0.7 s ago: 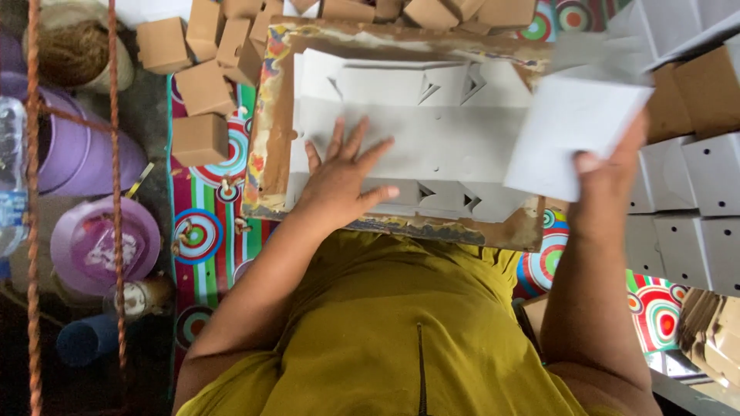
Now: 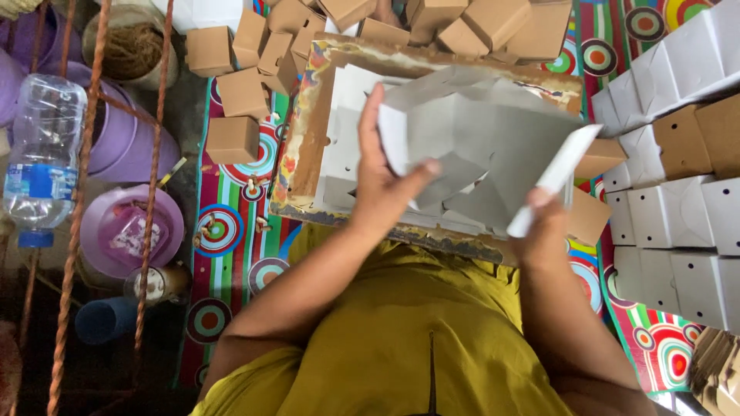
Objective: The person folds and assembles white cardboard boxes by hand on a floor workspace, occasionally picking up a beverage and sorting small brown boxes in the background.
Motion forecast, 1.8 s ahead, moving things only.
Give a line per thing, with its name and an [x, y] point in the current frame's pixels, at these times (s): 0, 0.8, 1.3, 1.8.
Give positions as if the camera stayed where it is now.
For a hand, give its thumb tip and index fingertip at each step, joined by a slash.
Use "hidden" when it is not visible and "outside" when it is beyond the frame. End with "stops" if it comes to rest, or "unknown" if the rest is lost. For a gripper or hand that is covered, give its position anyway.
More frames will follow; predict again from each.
white folded cardboard box: [480, 150] [489, 163] [490, 168] [465, 168]
left hand: [437, 166]/[374, 85] [384, 117]/[383, 104] [386, 115]/[378, 109] [363, 131]/[358, 98]
right hand: [527, 188]/[535, 163] [594, 175]/[589, 135] [596, 181]/[586, 143] [602, 162]/[582, 146]

